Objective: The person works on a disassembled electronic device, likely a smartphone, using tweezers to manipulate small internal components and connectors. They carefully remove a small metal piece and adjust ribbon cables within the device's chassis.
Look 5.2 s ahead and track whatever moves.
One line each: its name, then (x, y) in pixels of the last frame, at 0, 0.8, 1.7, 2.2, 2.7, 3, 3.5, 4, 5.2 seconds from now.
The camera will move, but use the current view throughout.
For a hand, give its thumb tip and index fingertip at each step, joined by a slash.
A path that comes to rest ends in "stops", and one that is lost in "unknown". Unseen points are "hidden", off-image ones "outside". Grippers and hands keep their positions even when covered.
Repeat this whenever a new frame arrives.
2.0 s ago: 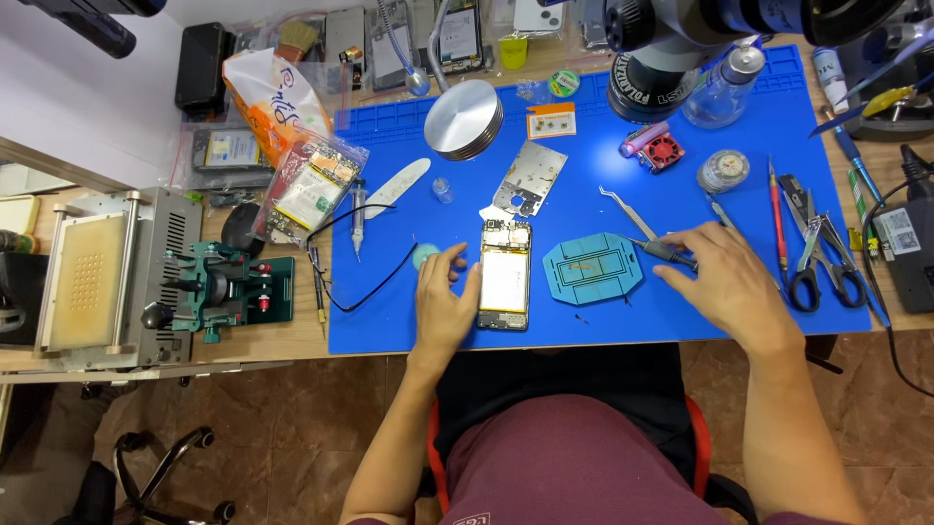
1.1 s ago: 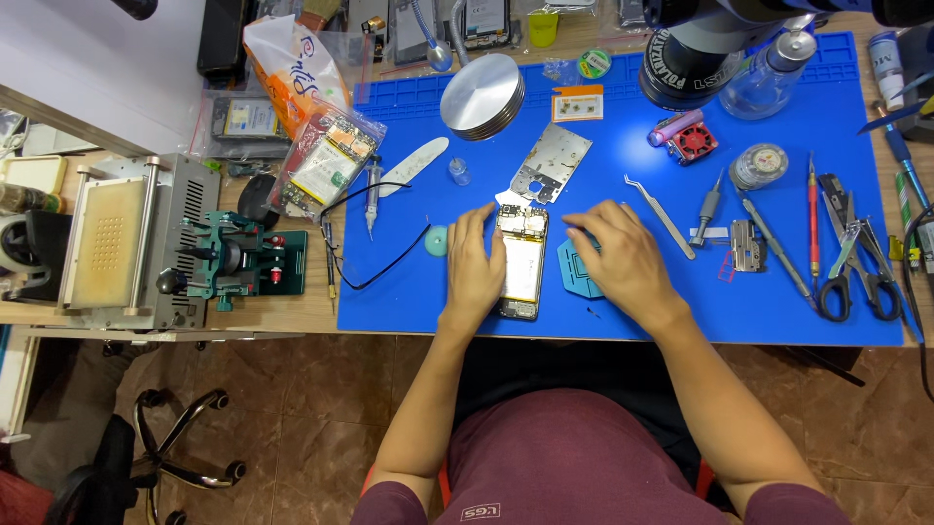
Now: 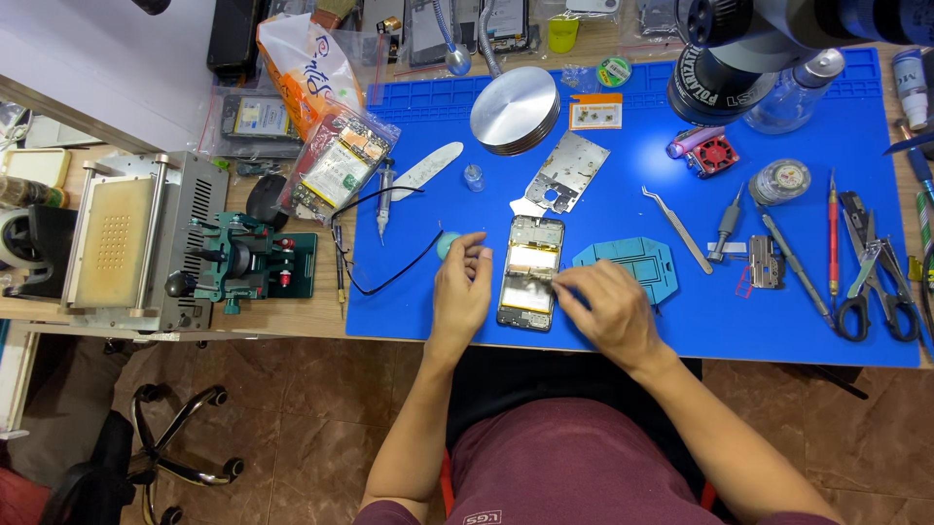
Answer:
opened smartphone chassis with battery: (530, 274) (538, 262) (544, 229) (531, 240) (532, 244) (533, 251) (547, 267) stops
phone motherboard with copper shield: (534, 274) hidden (541, 247) (531, 260) (533, 260) (535, 268) (549, 285) (554, 289) (558, 288)
left hand: (485, 252)/(484, 238) (555, 282)/(498, 229) (533, 197)/(527, 193) (522, 201)/(542, 203) (532, 204)/(534, 206) (536, 215)/(535, 213) (556, 232)/(548, 224) stops
right hand: (556, 289)/(556, 285) (640, 260)/(638, 256) (561, 268)/(549, 237) (623, 241)/(617, 231) (620, 275)/(623, 273) (618, 270)/(626, 275) (584, 242)/(591, 243) (577, 242)/(584, 248) (578, 241)/(571, 229)

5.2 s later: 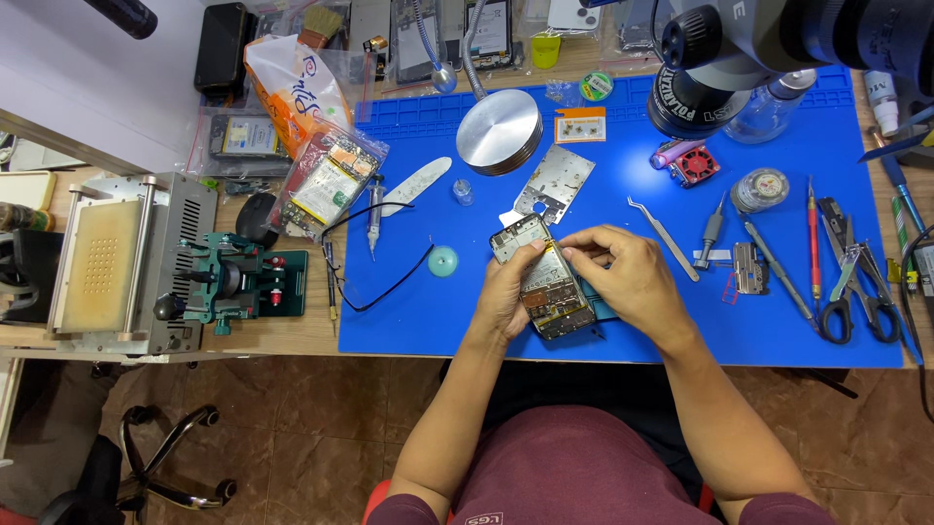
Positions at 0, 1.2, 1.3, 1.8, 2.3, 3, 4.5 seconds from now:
phone motherboard with copper shield: (550, 299) (540, 301) (540, 299) (534, 290) (537, 294) (541, 296) (554, 331)
left hand: (546, 238)/(538, 234) (539, 245)/(539, 237) (539, 242)/(539, 235) (530, 228)/(537, 230) (543, 237)/(546, 236) (542, 231)/(548, 231) (553, 232)/(549, 227)
right hand: (569, 253)/(561, 242) (561, 257)/(554, 244) (559, 253)/(551, 246) (567, 237)/(553, 226) (558, 249)/(554, 248) (559, 251)/(560, 250) (553, 232)/(557, 223)

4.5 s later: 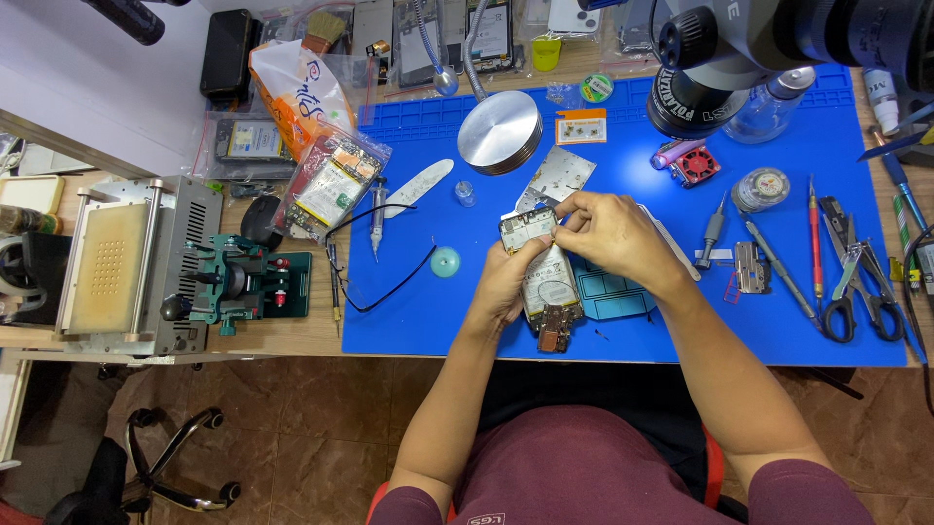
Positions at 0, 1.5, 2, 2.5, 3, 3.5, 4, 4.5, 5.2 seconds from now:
metal nail clipper: (849, 273) (849, 273) (849, 273) (849, 273) (849, 273) (883, 257) (881, 215) (858, 195) (858, 195)
right hand: (553, 231)/(557, 222) (564, 221)/(547, 203) (557, 228)/(547, 203) (558, 225)/(545, 204) (554, 228)/(545, 202) (875, 247)/(873, 238) (856, 231)/(912, 204) (720, 263)/(720, 256) (676, 224)/(654, 200)

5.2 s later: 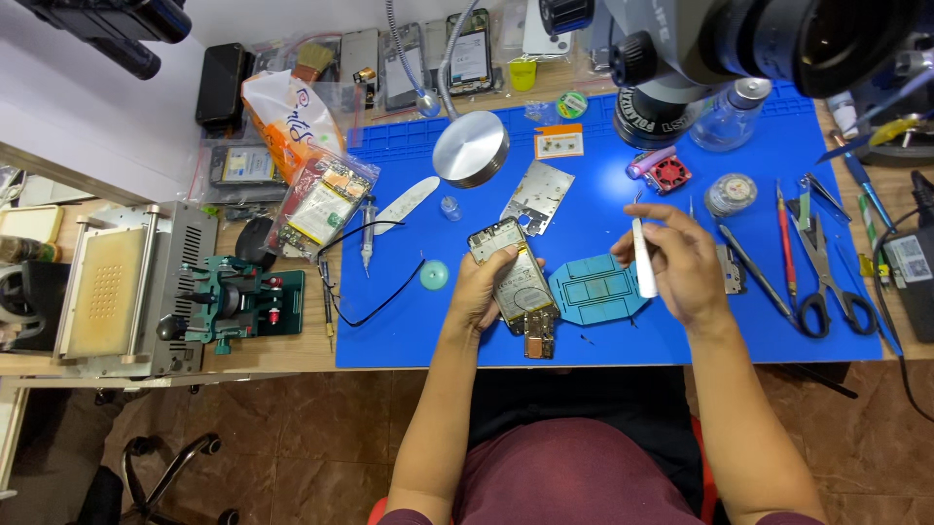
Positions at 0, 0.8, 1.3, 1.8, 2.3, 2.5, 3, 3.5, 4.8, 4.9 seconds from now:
curved metal tweezers: (642, 254) (617, 241) (596, 220) (592, 213) (602, 214) (620, 218) (669, 229) stops
left hand: (521, 248)/(519, 238) (525, 246)/(531, 234) (535, 247)/(532, 232) (538, 245)/(532, 233) (522, 242)/(534, 231) (506, 242)/(526, 229) (508, 243)/(522, 227) (507, 245)/(520, 229) (504, 243)/(519, 230) (492, 236)/(528, 231)
right hand: (649, 228)/(628, 207) (574, 234)/(566, 236) (557, 228)/(549, 227) (555, 225)/(547, 225) (564, 225)/(555, 229) (606, 221)/(595, 225) (566, 350)/(568, 337) (536, 362)/(535, 314) (562, 329)/(549, 323) (563, 327)/(550, 319)

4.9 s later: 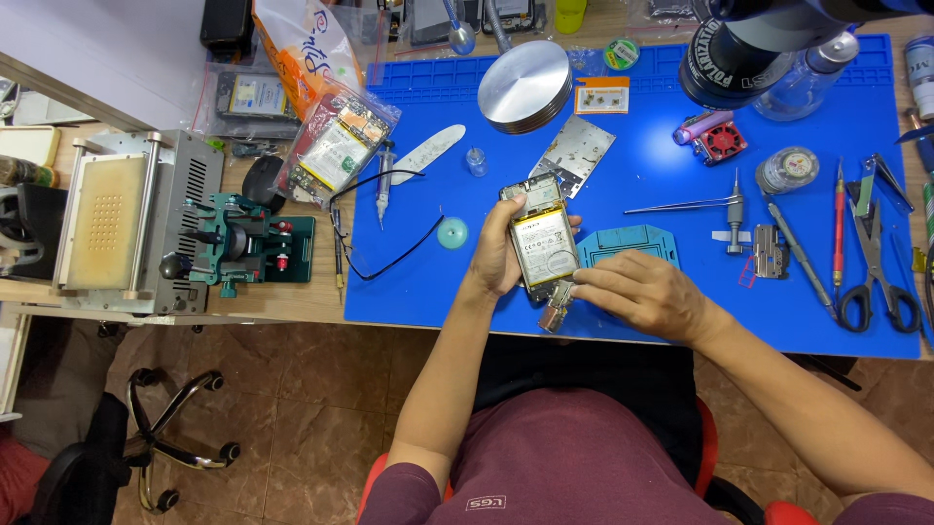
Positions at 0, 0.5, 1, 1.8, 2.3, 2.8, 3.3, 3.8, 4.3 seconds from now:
opened smartphone chassis with battery: (540, 239) (549, 257) (554, 264) (559, 260) (560, 258) (558, 255) (557, 249) (558, 247) (552, 243)
phone motherboard with copper shield: (559, 305) (575, 210) (574, 213) (569, 218) (569, 218) (571, 213) (566, 207) (565, 206) (556, 200)
left hand: (523, 194)/(562, 193) (523, 179)/(583, 189) (525, 171)/(591, 201) (525, 175)/(587, 204) (531, 181)/(591, 208) (537, 217)/(562, 203) (539, 211)/(554, 191) (540, 208)/(552, 188) (533, 201)/(544, 184)
right hand: (592, 298)/(577, 289) (610, 212)/(610, 200) (608, 207)/(605, 198) (602, 208)/(596, 201) (602, 209)/(596, 203) (602, 204)/(599, 194) (601, 198)/(596, 186) (592, 195)/(600, 190) (593, 185)/(593, 170)

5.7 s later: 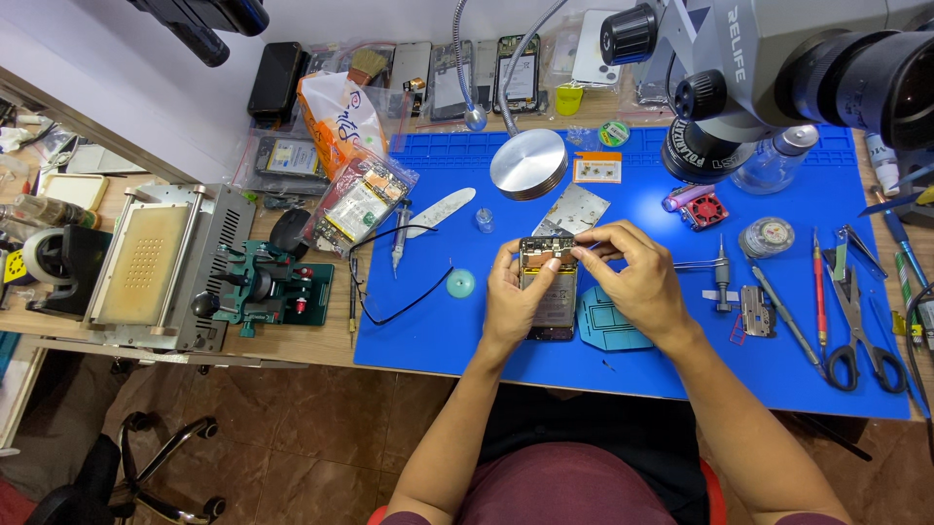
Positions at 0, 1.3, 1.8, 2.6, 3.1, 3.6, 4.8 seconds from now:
left hand: (557, 265)/(539, 237) (528, 263)/(540, 239) (525, 263)/(538, 239) (525, 264)/(540, 239) (536, 262)/(545, 237) (539, 258)/(543, 235) (535, 250)/(536, 235)
right hand: (578, 248)/(578, 237) (580, 242)/(580, 233) (578, 245)/(580, 233) (583, 240)/(580, 230) (580, 243)/(584, 230) (578, 248)/(577, 232) (580, 274)/(582, 237)

